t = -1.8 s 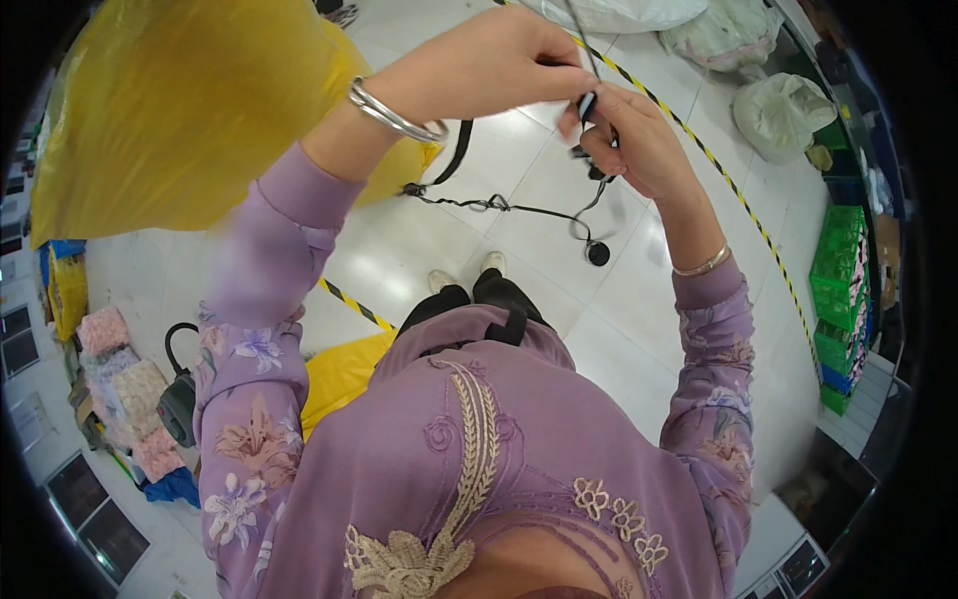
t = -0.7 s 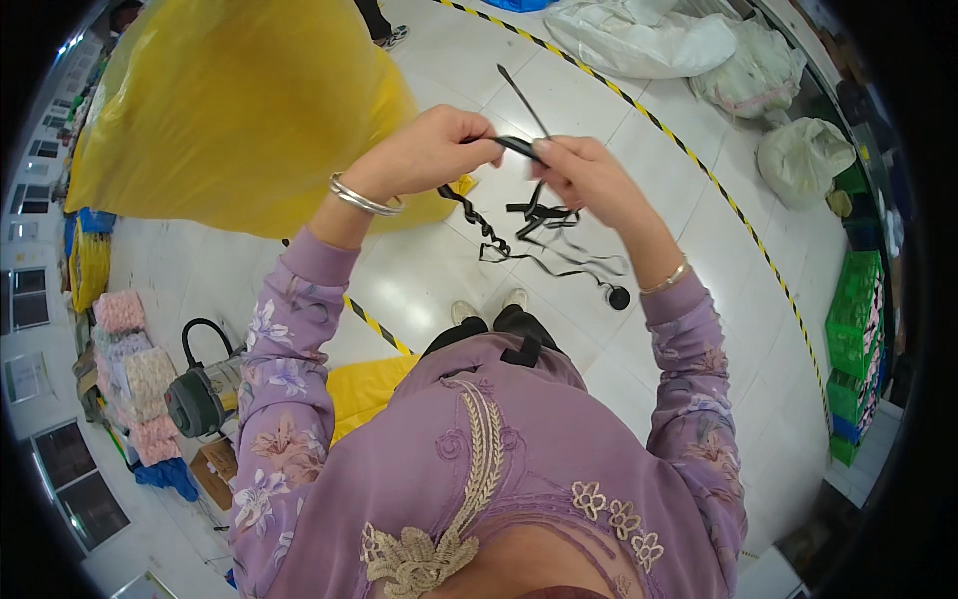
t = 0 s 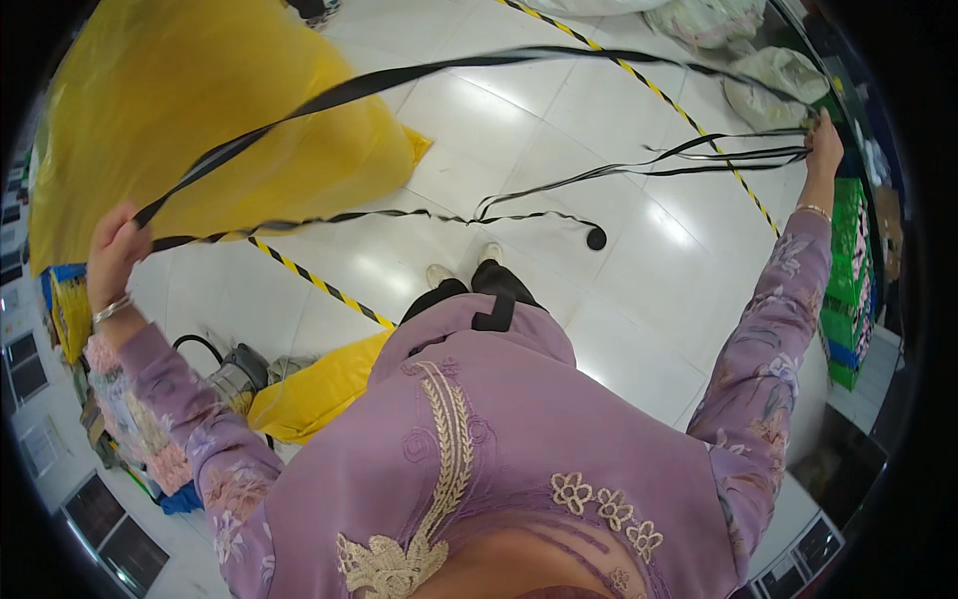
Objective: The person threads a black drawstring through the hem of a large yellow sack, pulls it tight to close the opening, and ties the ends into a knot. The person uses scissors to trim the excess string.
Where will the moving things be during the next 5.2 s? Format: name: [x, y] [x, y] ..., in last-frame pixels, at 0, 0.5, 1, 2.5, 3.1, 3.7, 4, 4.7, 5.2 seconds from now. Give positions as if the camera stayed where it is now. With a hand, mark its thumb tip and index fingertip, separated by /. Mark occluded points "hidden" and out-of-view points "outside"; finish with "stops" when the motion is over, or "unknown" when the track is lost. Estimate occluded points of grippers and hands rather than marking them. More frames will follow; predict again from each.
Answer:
black drawstring ribbon: [501, 58] [528, 184] [453, 62] [417, 155] [465, 193] [455, 72] [502, 105] [700, 101] [676, 107]
long metal needle: hidden hidden hidden [62, 250] [168, 118] [234, 95] [242, 83] outside [643, 1]
left hand: [134, 217]/[132, 236] [88, 224]/[103, 236] [410, 17]/[425, 1] [31, 245]/[38, 211] [279, 75]/[347, 74] [335, 105]/[341, 148] [361, 107]/[370, 140] [522, 4]/[514, 33] [461, 2]/[454, 4]
right hand: [821, 111]/[811, 111] [778, 32]/[764, 39] outside [719, 16]/[696, 6] [609, 5]/[592, 27] [621, 78]/[622, 107] [669, 141]/[654, 144] [779, 175]/[777, 193] [776, 151]/[772, 161]

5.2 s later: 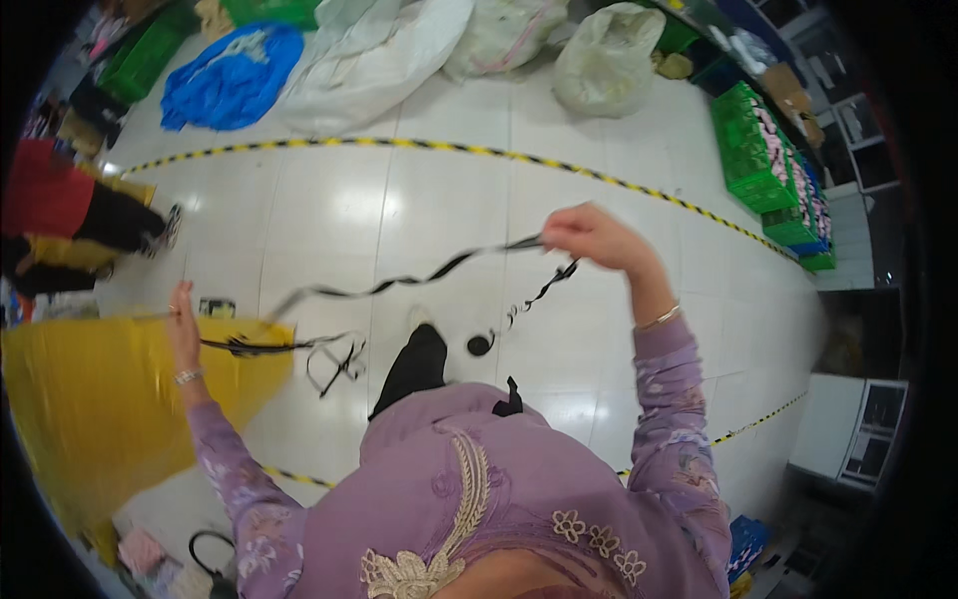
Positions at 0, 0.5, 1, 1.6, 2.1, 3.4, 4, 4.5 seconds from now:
black drawstring ribbon: [382, 288] [488, 192] [499, 119] [501, 53] outside outside outside outside
long metal needle: [236, 263] [404, 140] [430, 64] [455, 13] outside outside outside outside
left hand: [183, 296]/[189, 285] [475, 161]/[481, 184] [457, 72]/[463, 82] [472, 18]/[479, 22] outside outside outside outside
right hand: [546, 238]/[551, 250] [487, 164]/[489, 173] [603, 114]/[598, 116] [603, 91]/[601, 96] [581, 28]/[580, 33] outside outside outside

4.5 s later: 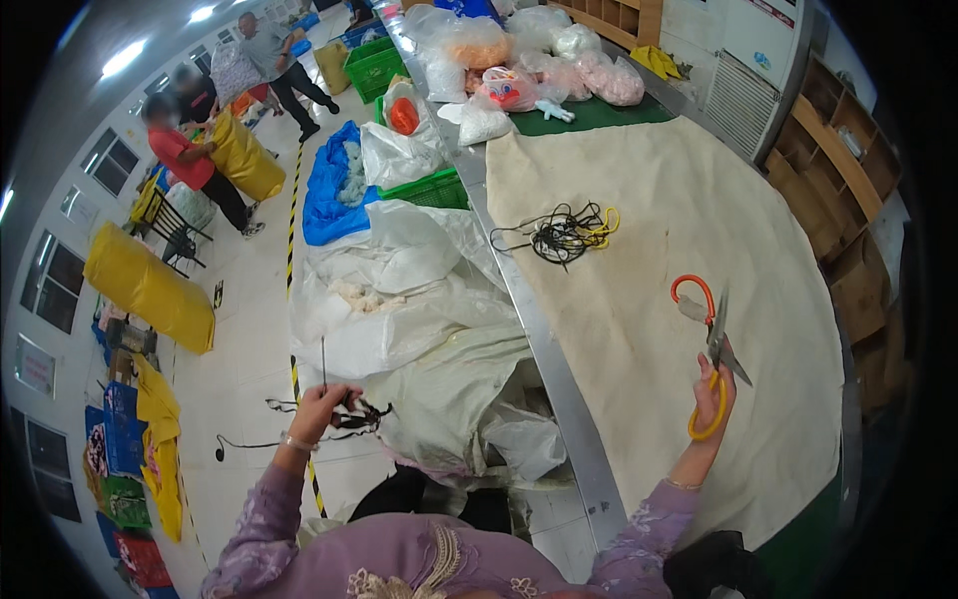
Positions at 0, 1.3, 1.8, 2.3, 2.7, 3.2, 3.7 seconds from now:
black drawstring ribbon: [356, 416] [235, 403] [235, 397] [219, 392] [228, 399] [239, 393] [254, 425]
long metal needle: [323, 364] [222, 349] [207, 360] [189, 355] [202, 358] [211, 356] [217, 393]
scissors with red and yellow handles: [713, 347] [201, 406] [178, 429] [212, 402] [205, 399] [210, 398] [369, 336]
left hand: [342, 387]/[357, 397] [230, 367]/[246, 369] [221, 364]/[234, 366] [200, 357]/[218, 354] [221, 370]/[227, 379] [237, 376]/[243, 382] [231, 401]/[240, 410]
right hand: [703, 381]/[706, 366] [255, 412]/[245, 398] [237, 446]/[229, 435] [256, 410]/[259, 413] [247, 400]/[251, 409] [251, 382]/[250, 403] [384, 319]/[391, 335]

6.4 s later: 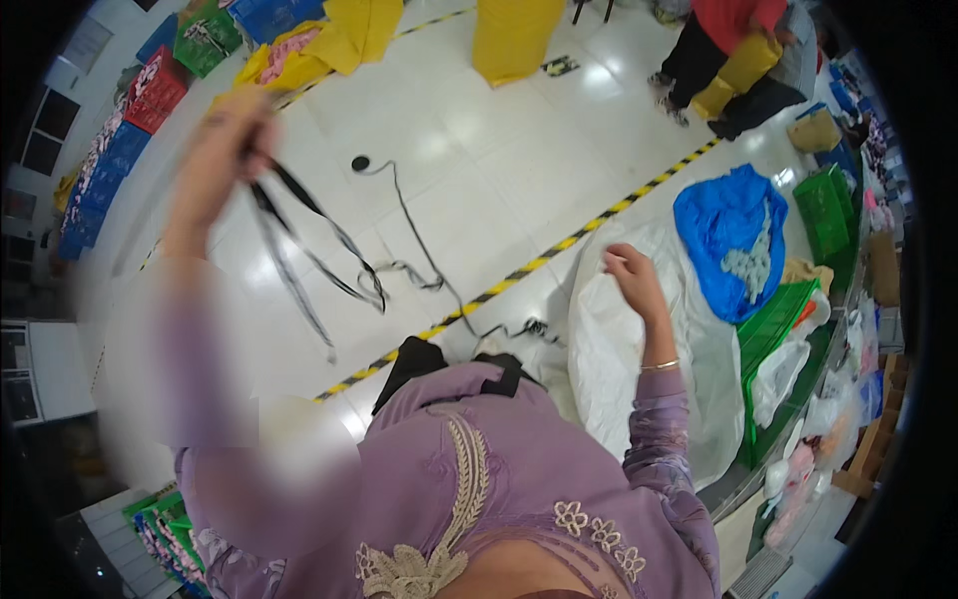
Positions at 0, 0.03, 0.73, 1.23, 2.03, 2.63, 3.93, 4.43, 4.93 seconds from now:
black drawstring ribbon: [322, 240] [341, 234] [364, 104] [482, 4] outside outside outside outside outside
long metal needle: hidden hidden [403, 6] outside outside outside outside outside outside
large filled yellow sack: [516, 33] [516, 33] [516, 33] [516, 33] outside outside outside outside outside
left hand: [232, 102]/[238, 140] [300, 91]/[297, 134] [433, 87]/[436, 90] outside outside outside outside outside outside
right hand: [609, 263]/[609, 256] [595, 236]/[591, 230] [403, 24]/[397, 29] outside outside outside outside outside outside

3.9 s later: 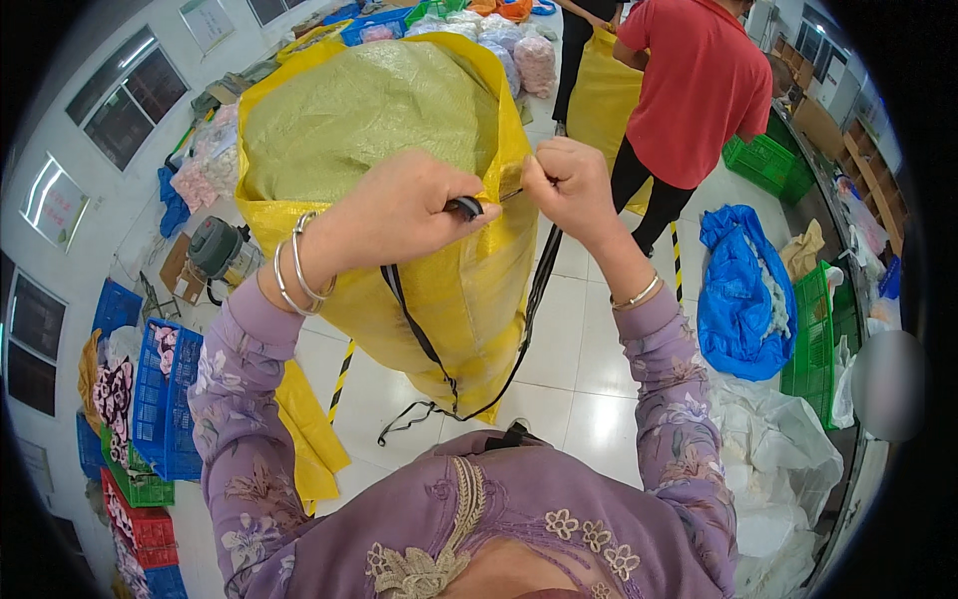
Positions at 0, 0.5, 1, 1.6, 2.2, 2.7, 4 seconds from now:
black drawstring ribbon: [516, 356] [414, 384] [396, 415] [376, 341] [370, 336] [387, 297] [427, 352]
long metal needle: [513, 193] [481, 222] [439, 260] hidden hidden hidden [554, 172]
large filled yellow sack: [412, 247] [410, 226] [411, 221] [398, 220] [406, 217] [405, 214] [423, 183]
left hand: [485, 216]/[455, 209] [501, 204]/[476, 184] [480, 199]/[450, 189] [458, 247]/[427, 233] [530, 157]/[504, 148] [517, 157]/[500, 172] [535, 198]/[525, 199]
right hand: [529, 164]/[550, 180] [546, 305]/[529, 306] [427, 307]/[410, 302] [450, 233]/[426, 236] [438, 259]/[416, 254] [454, 232]/[440, 234] [572, 220]/[568, 217]

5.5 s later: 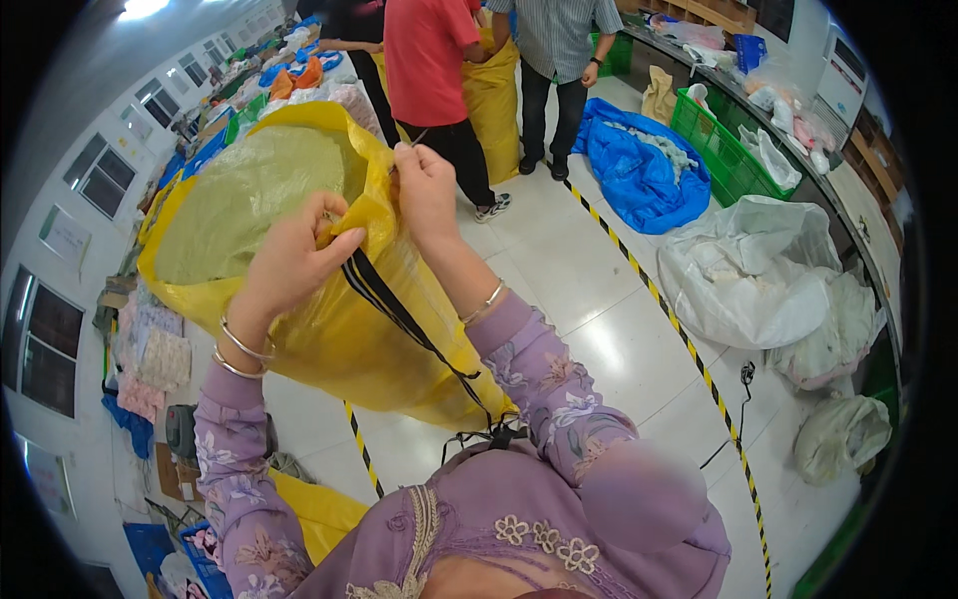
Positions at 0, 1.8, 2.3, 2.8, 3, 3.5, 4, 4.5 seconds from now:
black drawstring ribbon: [412, 326] [408, 311] [390, 317] [522, 224] [489, 237] [529, 160] [503, 299] [543, 230]
large filled yellow sack: [344, 285] [319, 283] [332, 272] [333, 271] [349, 282] [350, 292] [398, 287] [398, 287]
left hand: [346, 226]/[338, 229] [416, 172]/[390, 190] [375, 201]/[352, 225] [377, 179]/[360, 215] [386, 169]/[362, 205] [356, 167]/[339, 187] [443, 264]/[422, 264] [650, 272]/[640, 288]
right hand: [397, 144]/[394, 171] [438, 127]/[433, 146] [596, 51]/[599, 67] [699, 124]/[684, 126] [473, 142]/[451, 149] [768, 153]/[772, 147] [679, 287]/[676, 289] [514, 190]/[503, 208]

